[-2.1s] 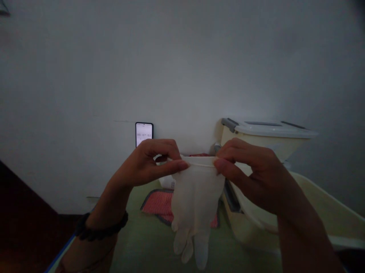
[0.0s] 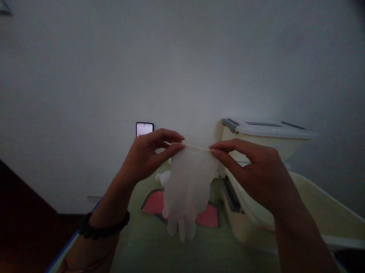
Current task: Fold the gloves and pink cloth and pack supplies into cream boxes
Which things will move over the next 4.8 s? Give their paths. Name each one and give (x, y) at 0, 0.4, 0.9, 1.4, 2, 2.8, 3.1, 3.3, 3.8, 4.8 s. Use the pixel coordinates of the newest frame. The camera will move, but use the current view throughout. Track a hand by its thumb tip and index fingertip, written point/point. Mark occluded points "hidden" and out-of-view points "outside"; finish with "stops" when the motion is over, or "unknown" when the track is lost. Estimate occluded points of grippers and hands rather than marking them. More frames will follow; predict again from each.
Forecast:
white latex gloves: (188, 188) (186, 187) (186, 187) (186, 191) (191, 199) (198, 197) (191, 194) stops
left hand: (183, 148)/(182, 142) (186, 147)/(181, 142) (192, 152)/(187, 147) (194, 160)/(191, 152) (195, 165)/(196, 162) (198, 157)/(196, 149) (198, 164)/(196, 152) (198, 165)/(198, 154) (197, 163)/(200, 156) (190, 167)/(191, 160)
right hand: (216, 154)/(211, 151) (210, 157)/(205, 154) (214, 163)/(199, 155) (211, 176)/(204, 174) (216, 207)/(211, 205) (218, 186)/(211, 182) (213, 164)/(212, 159) (213, 164)/(211, 159) (212, 163)/(210, 160) (212, 167)/(211, 167)

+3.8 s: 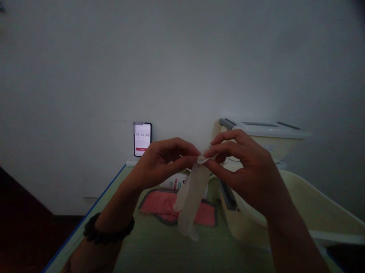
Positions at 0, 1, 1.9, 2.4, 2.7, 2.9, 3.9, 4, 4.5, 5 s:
white latex gloves: (192, 196) (190, 195) (192, 197) (203, 187) (208, 180) (205, 180) (215, 176) (216, 174) stops
left hand: (194, 163)/(197, 156) (188, 167)/(189, 160) (197, 165)/(197, 155) (207, 176)/(202, 166) (208, 185)/(203, 163) (208, 185)/(201, 161) (193, 196)/(195, 197) (191, 197)/(195, 195) (184, 199)/(193, 199) (186, 200)/(191, 199)
right hand: (209, 162)/(207, 160) (209, 167)/(208, 166) (204, 164)/(205, 158) (232, 141)/(234, 136) (234, 139)/(237, 134) (234, 138)/(237, 134) (250, 130)/(255, 125) (251, 130)/(256, 125) (251, 129)/(254, 125) (250, 131)/(252, 126)

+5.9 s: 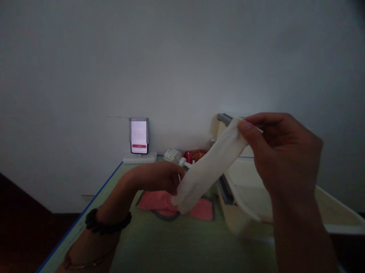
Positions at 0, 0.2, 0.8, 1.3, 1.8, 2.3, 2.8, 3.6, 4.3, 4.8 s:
white latex gloves: (210, 167) (208, 165) (212, 168) (209, 169) (212, 169) (200, 183) (193, 199) (174, 224) (167, 224) (170, 225)
left hand: (176, 194)/(184, 192) (178, 182)/(177, 190) (196, 173)/(198, 175) (192, 181)/(193, 177) (191, 191)/(201, 185) (198, 205)/(195, 195) unknown
right hand: (243, 126)/(246, 121) (243, 126)/(247, 120) (231, 130)/(234, 125) (237, 127)/(239, 123) (232, 130)/(234, 125) (223, 134)/(224, 130) (198, 147)/(197, 145) (167, 173)/(164, 164) (172, 247)/(164, 247) (183, 242)/(177, 224)

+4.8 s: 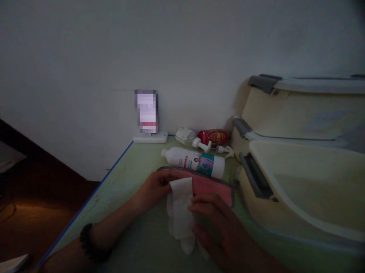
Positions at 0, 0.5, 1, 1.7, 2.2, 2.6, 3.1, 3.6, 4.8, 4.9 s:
left hand: (182, 187)/(187, 181) (176, 185)/(185, 176) (171, 183)/(184, 176) (174, 185)/(183, 178) (171, 184)/(184, 176) (170, 186)/(184, 182) (180, 181)/(183, 177) (184, 183)/(187, 178) (187, 187)/(189, 181) (187, 188)/(189, 181)
right hand: (196, 230)/(189, 211) (200, 240)/(187, 224) (197, 234)/(190, 231) (198, 237)/(192, 238) (196, 239)/(186, 241) (191, 247)/(185, 240) (197, 216)/(189, 201) (197, 197)/(194, 180) (196, 191)/(193, 189) (196, 190)/(193, 189)

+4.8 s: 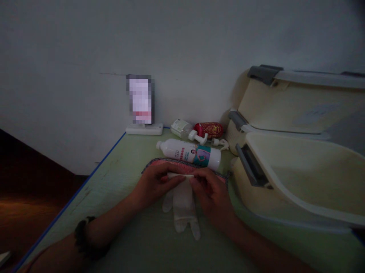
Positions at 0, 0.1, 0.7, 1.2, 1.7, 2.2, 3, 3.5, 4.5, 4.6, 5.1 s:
white latex gloves: (183, 202) (183, 202) (179, 193) (178, 195) (179, 195) (180, 195) (181, 192) (182, 194) (183, 200) (183, 200) (181, 203)
left hand: (183, 178)/(185, 172) (184, 178)/(186, 172) (178, 170)/(180, 164) (181, 179)/(185, 173) (172, 167)/(175, 162) (173, 168)/(173, 167) (175, 172)/(173, 161) (180, 182)/(183, 173) (176, 194)/(183, 192) (176, 195)/(184, 192) (172, 194)/(175, 191)
right hand: (193, 181)/(190, 180) (193, 181)/(190, 180) (191, 196)/(189, 183) (190, 214)/(186, 215) (193, 203)/(185, 197) (196, 187)/(190, 175) (189, 180)/(188, 171) (193, 181)/(189, 175) (197, 198)/(188, 198) (198, 200)/(188, 199) (197, 209)/(187, 207)

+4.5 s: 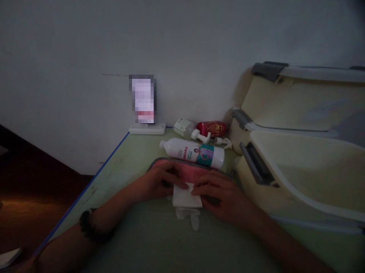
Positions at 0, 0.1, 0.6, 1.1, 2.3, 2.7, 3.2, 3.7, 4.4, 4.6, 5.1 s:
left hand: (180, 193)/(187, 191) (180, 194)/(187, 191) (176, 192)/(179, 190) (171, 188)/(180, 191) (177, 208)/(173, 194) (179, 212)/(173, 197) (181, 206)/(173, 193) (182, 193)/(179, 185) (180, 190)/(180, 187) (181, 185)/(182, 185) (185, 186)/(188, 182)
right hand: (201, 197)/(192, 197) (202, 199)/(192, 198) (201, 207)/(192, 205) (202, 212)/(189, 210) (193, 210)/(187, 207) (193, 207)/(187, 202) (192, 209)/(186, 189) (193, 194)/(188, 188) (195, 193)/(193, 191) (196, 191)/(194, 187) (198, 186)/(197, 186)

